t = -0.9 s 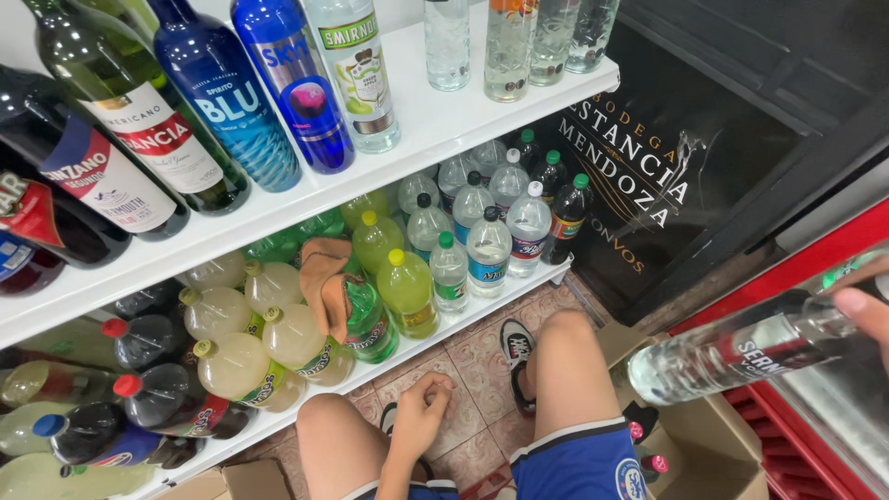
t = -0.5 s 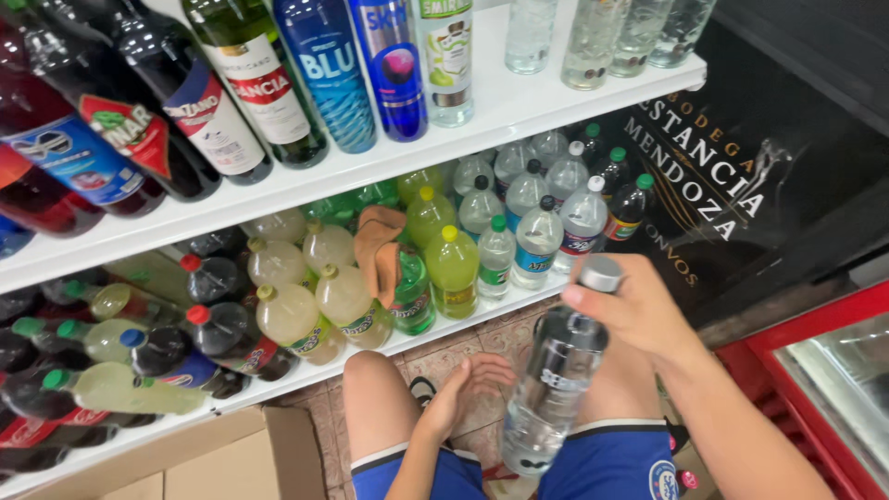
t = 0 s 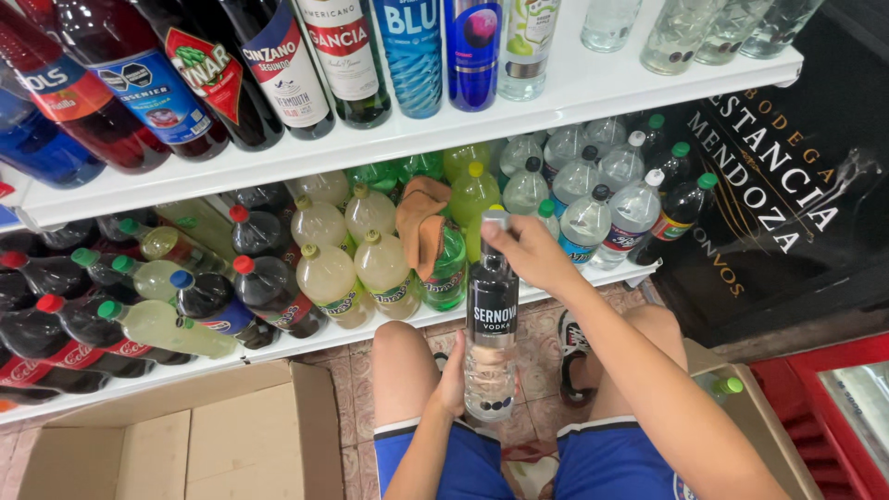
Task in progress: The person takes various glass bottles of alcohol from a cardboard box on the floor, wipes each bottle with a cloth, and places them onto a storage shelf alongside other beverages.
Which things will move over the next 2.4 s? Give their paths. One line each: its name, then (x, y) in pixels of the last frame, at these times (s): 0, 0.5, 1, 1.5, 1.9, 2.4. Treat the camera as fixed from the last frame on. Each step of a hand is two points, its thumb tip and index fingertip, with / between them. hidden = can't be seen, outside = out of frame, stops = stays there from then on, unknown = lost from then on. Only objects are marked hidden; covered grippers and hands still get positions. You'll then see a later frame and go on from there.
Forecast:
Sernova vodka bottle: (492, 319) (457, 306) (442, 306) (448, 306) (450, 301) (465, 308)
orange cloth: (421, 219) (421, 219) (425, 204) (451, 214) (516, 226) (478, 291)
left hand: (464, 340)/(519, 361) (436, 332)/(491, 346) (424, 333)/(482, 347) (431, 332)/(485, 340) (431, 328)/(484, 336) (441, 339)/(459, 321)
right hand: (489, 236)/(503, 262) (431, 238)/(427, 223) (419, 240)/(424, 229) (451, 227)/(444, 207) (554, 217)/(525, 196) (462, 328)/(436, 296)

